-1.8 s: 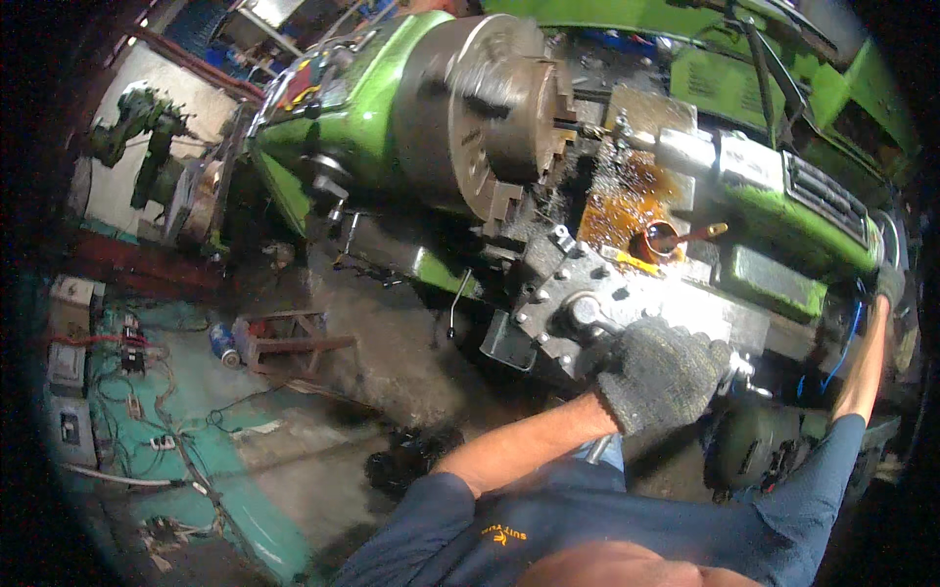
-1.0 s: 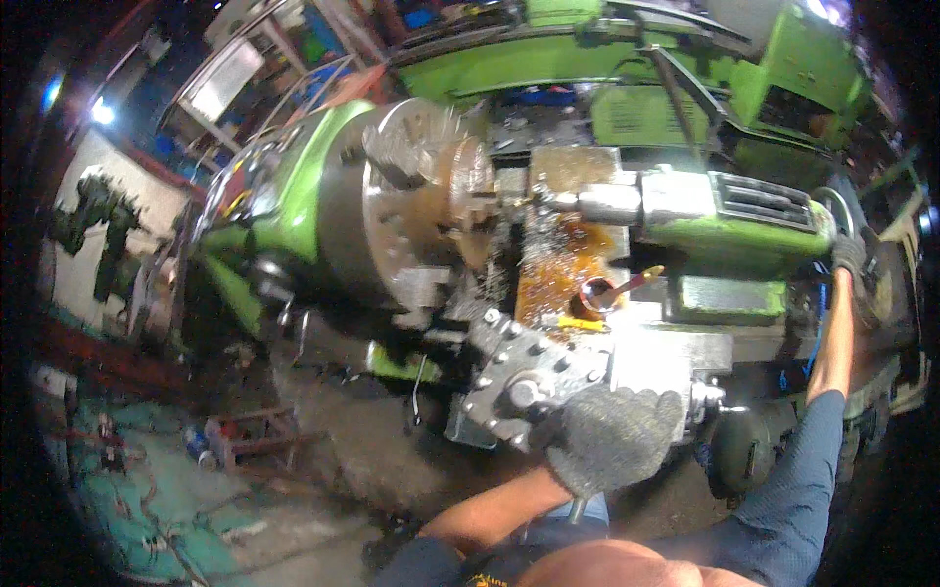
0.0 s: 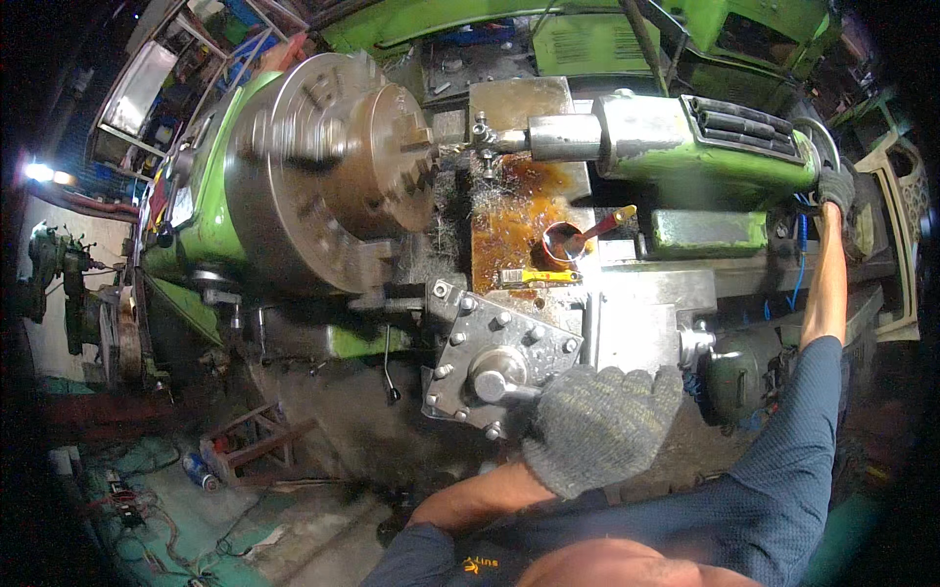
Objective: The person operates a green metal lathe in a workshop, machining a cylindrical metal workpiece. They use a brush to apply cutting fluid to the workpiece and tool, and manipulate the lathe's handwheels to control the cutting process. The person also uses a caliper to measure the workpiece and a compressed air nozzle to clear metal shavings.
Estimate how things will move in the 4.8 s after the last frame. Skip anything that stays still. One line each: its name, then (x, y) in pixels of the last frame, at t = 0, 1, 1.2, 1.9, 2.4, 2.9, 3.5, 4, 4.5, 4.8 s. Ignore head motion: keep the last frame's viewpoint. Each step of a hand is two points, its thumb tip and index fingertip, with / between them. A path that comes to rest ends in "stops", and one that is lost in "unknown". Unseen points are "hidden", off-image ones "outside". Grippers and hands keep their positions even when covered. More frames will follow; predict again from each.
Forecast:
green tailstock with handwheel: (705, 147) (700, 142) (698, 144) (713, 148) (737, 153) (758, 155) stops
blue air blow gun: hidden hidden hidden hidden hidden (776, 216) (793, 213) (586, 147) (572, 145) (583, 144)
left hand: (649, 411)/(660, 375) (653, 406)/(671, 356) (650, 411)/(662, 360) (653, 412)/(661, 382) (616, 389)/(618, 365) (587, 383)/(604, 358) (592, 360)/(609, 334) (612, 347)/(618, 324) (623, 350)/(623, 343) (610, 347)/(606, 343)
right hand: (828, 164)/(833, 162) (826, 156)/(831, 155) (825, 155)/(830, 155) (831, 168)/(835, 167) (837, 172)/(838, 168) (766, 220)/(765, 220) (780, 248)/(780, 216) (616, 182)/(610, 152) (604, 178)/(592, 144) (618, 176)/(608, 149)

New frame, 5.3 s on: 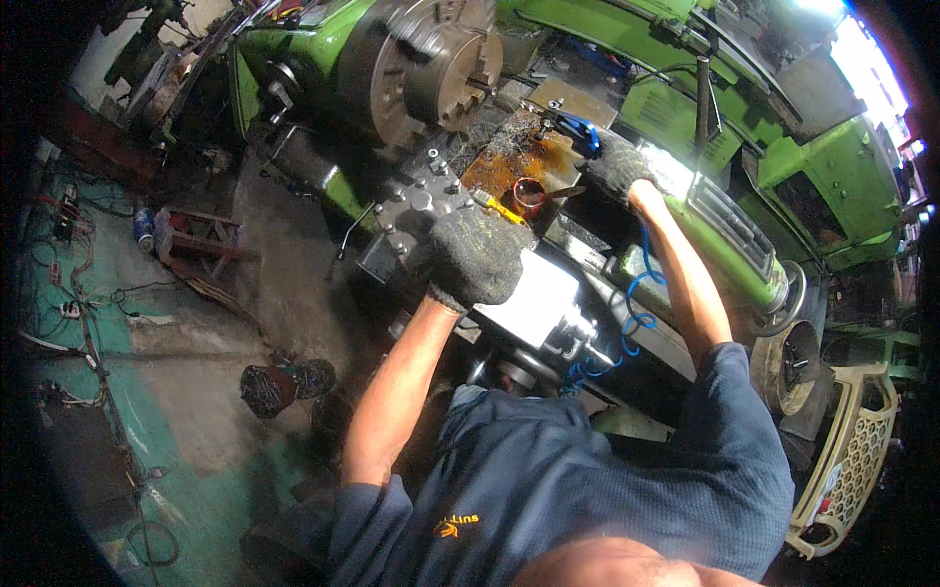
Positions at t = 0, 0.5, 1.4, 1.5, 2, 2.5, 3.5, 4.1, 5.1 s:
blue air blow gun: (577, 134) (551, 119) (559, 122) (551, 123) (589, 150) (646, 216) (728, 338) (725, 325) hidden
left hand: (494, 252)/(493, 231) (488, 257)/(484, 237) (498, 256)/(494, 238) (500, 254)/(494, 237) (509, 254)/(507, 245) (513, 247)/(519, 238) (502, 261)/(518, 239) (344, 237)/(345, 223) (352, 262)/(351, 259)
right hand: (576, 161)/(584, 140) (548, 149)/(559, 144) (549, 152)/(563, 155) (544, 154)/(557, 156) (590, 182)/(601, 168) (643, 248)/(654, 222) (725, 321)/(737, 324) (704, 375)/(715, 373) (546, 267)/(542, 273)

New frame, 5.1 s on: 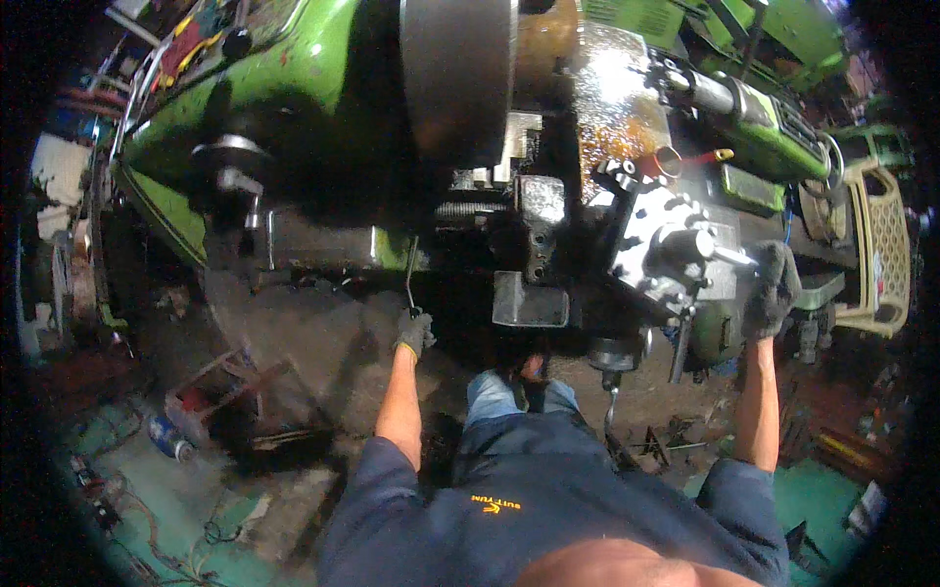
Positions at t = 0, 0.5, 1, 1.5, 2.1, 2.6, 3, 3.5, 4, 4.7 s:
T-handle chuck key: (272, 242) (272, 242) hidden hidden (285, 212) (275, 228) outside outside outside outside
long steel pipe: (683, 340) (683, 340) (683, 340) (683, 340) (683, 340) (683, 340) (683, 340) (683, 340) (676, 298) (734, 288)
round lathe chuck: (485, 73) (485, 73) (507, 42) (520, 40) (478, 23) (484, 30) (487, 22) (518, 34) stops
left hand: (427, 315)/(423, 313) (387, 306)/(383, 300) (273, 34)/(275, 27) (256, 247)/(255, 223) (279, 221)/(267, 210) (271, 248)/(268, 246) outside outside outside outside
right hand: (779, 249)/(759, 249) (749, 233)/(748, 226) (553, 6)/outside outside (461, 129)/(482, 92) (463, 105)/(490, 102) (473, 105)/(487, 130) (478, 212)/(487, 190) (664, 332)/(682, 325) (705, 375)/(711, 369)

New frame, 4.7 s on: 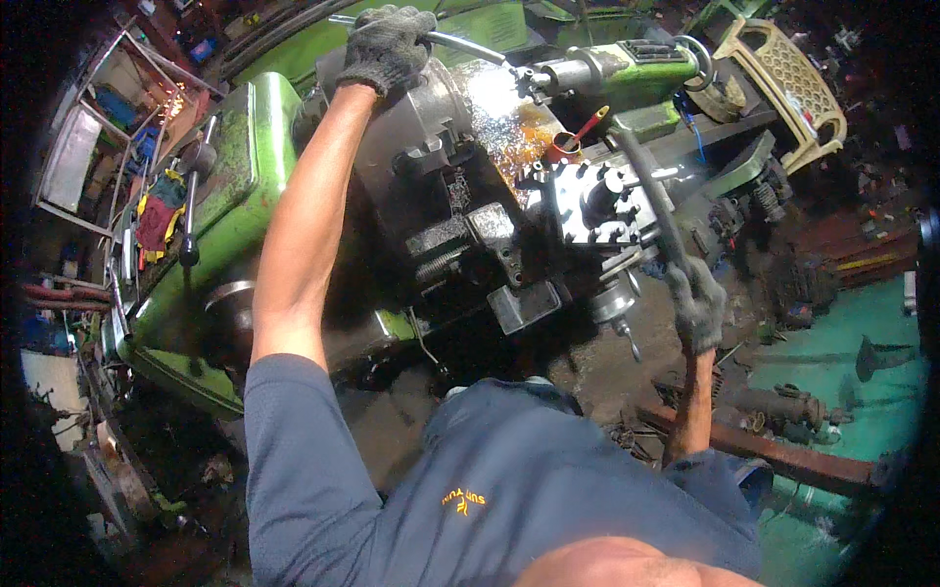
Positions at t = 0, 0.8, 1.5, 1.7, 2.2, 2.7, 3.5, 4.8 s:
T-handle chuck key: (404, 31) (399, 27) (388, 20) (397, 20) (384, 14) (374, 32) (349, 40) (395, 50)
long steel pipe: (654, 198) (557, 79) (547, 42) (565, 47) (542, 25) (513, 15) (639, 219) (643, 228)
left hand: (420, 42)/(424, 32) (429, 35)/(433, 28) (412, 23)/(403, 16) (426, 25)/(415, 18) (399, 22)/(393, 21) (416, 31)/(390, 26) (386, 0)/(374, 1) (388, 14)/(373, 25)
right hand: (672, 268)/(676, 262) (626, 135)/(638, 121) (623, 72)/(633, 72) (642, 80)/(646, 79) (614, 47)/(619, 43) (567, 25)/(563, 17) (646, 254)/(654, 260) (464, 113)/(451, 106)

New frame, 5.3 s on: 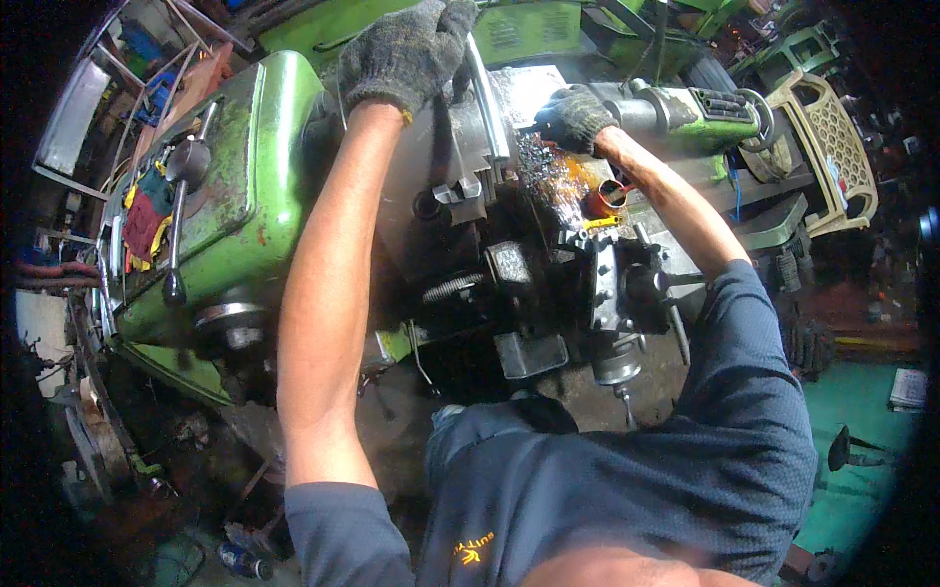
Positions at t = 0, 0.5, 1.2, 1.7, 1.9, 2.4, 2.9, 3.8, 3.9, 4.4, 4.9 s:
T-handle chuck key: (470, 59) (471, 58) (354, 44) (326, 45) (332, 40) (352, 39) (376, 41) (337, 37) (330, 31) (391, 2) outside
short metal sleeve workpiece: (543, 117) (623, 102) (684, 367) (795, 208) hidden hidden hidden hidden hidden hidden hidden
short metal sleeve workpiece: hidden hidden hidden hidden hidden hidden (719, 101) (740, 249) (736, 275) (702, 382) (654, 402)
left hand: (470, 9)/(441, 24) (470, 6)/(449, 16) (374, 9)/(370, 9) (349, 42)/(329, 16) (361, 31)/(345, 1) (388, 39)/(352, 13) (426, 43)/(386, 26) (375, 37)/(339, 36) (367, 35)/(333, 31) (416, 25)/(393, 11) (395, 18)/(376, 24)
right hand: (548, 131)/(546, 128) (613, 109)/(608, 86) (683, 353)/(678, 367) (801, 204)/(788, 216) (784, 191)/(777, 202) (739, 146)/(735, 141) (722, 110)/(720, 96) (737, 255)/(747, 236) (734, 278)/(743, 263) (710, 390)/(708, 363) (666, 403)/(657, 393)

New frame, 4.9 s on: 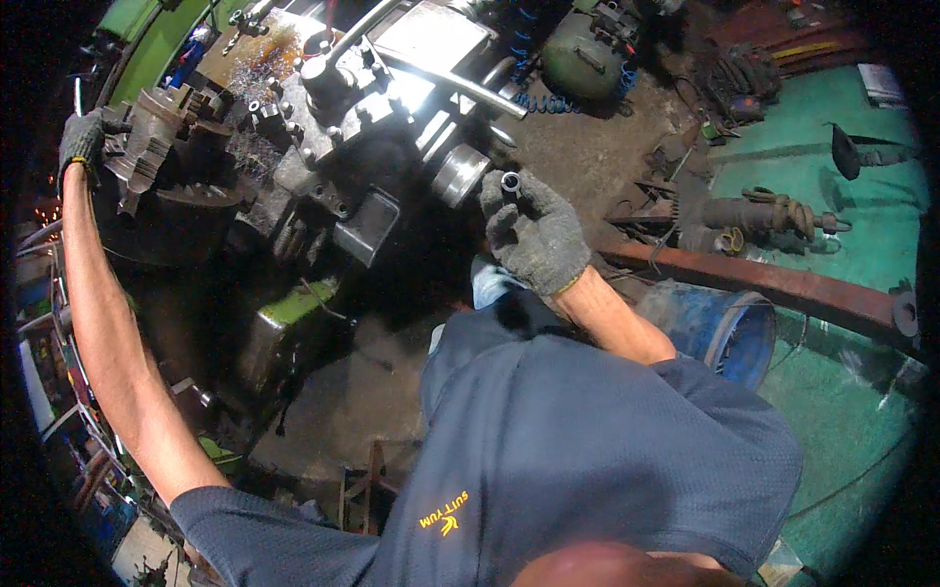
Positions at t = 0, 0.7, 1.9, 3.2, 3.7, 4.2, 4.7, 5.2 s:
T-handle chuck key: (81, 120) (94, 117) (97, 119) (126, 65) (76, 123) (97, 135) (97, 119) (97, 150)
short metal sleeve workpiece: (510, 188) outside (226, 80) hidden hidden hidden hidden hidden
left hand: (103, 113)/(100, 126) (109, 100)/(106, 122) (107, 112)/(104, 120) (131, 62)/(145, 36) (59, 215)/(68, 196) (130, 36)/(129, 39) (158, 15)/(155, 19) (119, 49)/(117, 48)
right hand: (529, 179)/(503, 175) outside (243, 81)/(230, 83) (233, 96)/(228, 89) (237, 96)/(227, 95) (233, 92)/(228, 86) (237, 90)/(229, 86) (225, 96)/(221, 90)

